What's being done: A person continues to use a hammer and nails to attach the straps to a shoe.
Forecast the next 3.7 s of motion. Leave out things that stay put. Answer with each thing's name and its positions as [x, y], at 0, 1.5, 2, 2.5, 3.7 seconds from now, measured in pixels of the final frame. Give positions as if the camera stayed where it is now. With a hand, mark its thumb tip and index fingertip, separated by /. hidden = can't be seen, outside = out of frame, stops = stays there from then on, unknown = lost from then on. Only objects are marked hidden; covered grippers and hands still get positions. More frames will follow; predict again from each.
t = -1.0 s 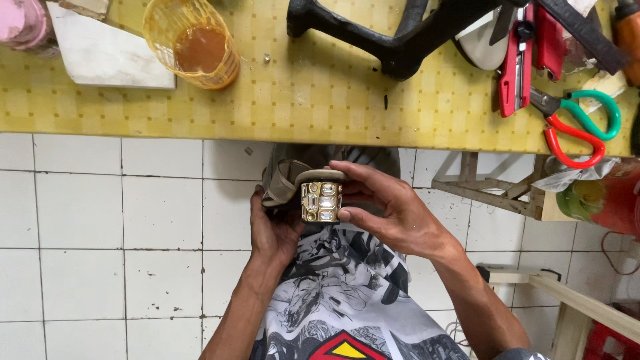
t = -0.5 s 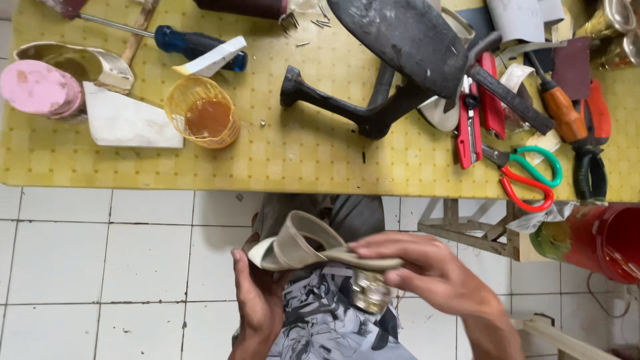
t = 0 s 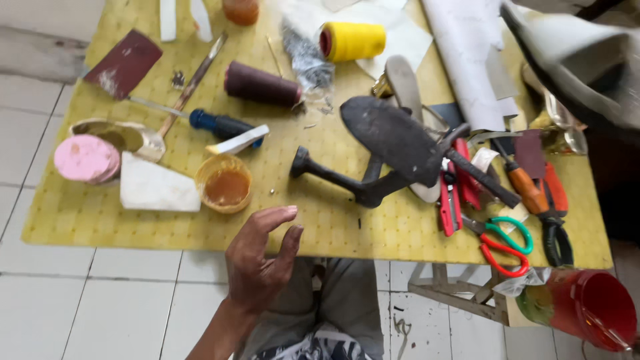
beige sandal with jeweled block heel: [580, 65] [423, 58] stops
beige sandal with jeweled block heel: [410, 105] [459, 93] [534, 58] [593, 38] [590, 142]
left hand: [295, 237]/[290, 223] [295, 224]/[288, 213] [295, 221]/[291, 212] [295, 220]/[293, 214] [297, 229]/[294, 220]
right hand: [606, 200]/[604, 169] [443, 119]/[452, 51] [502, 101]/[545, 2] [524, 110]/outside [543, 176]/[584, 81]

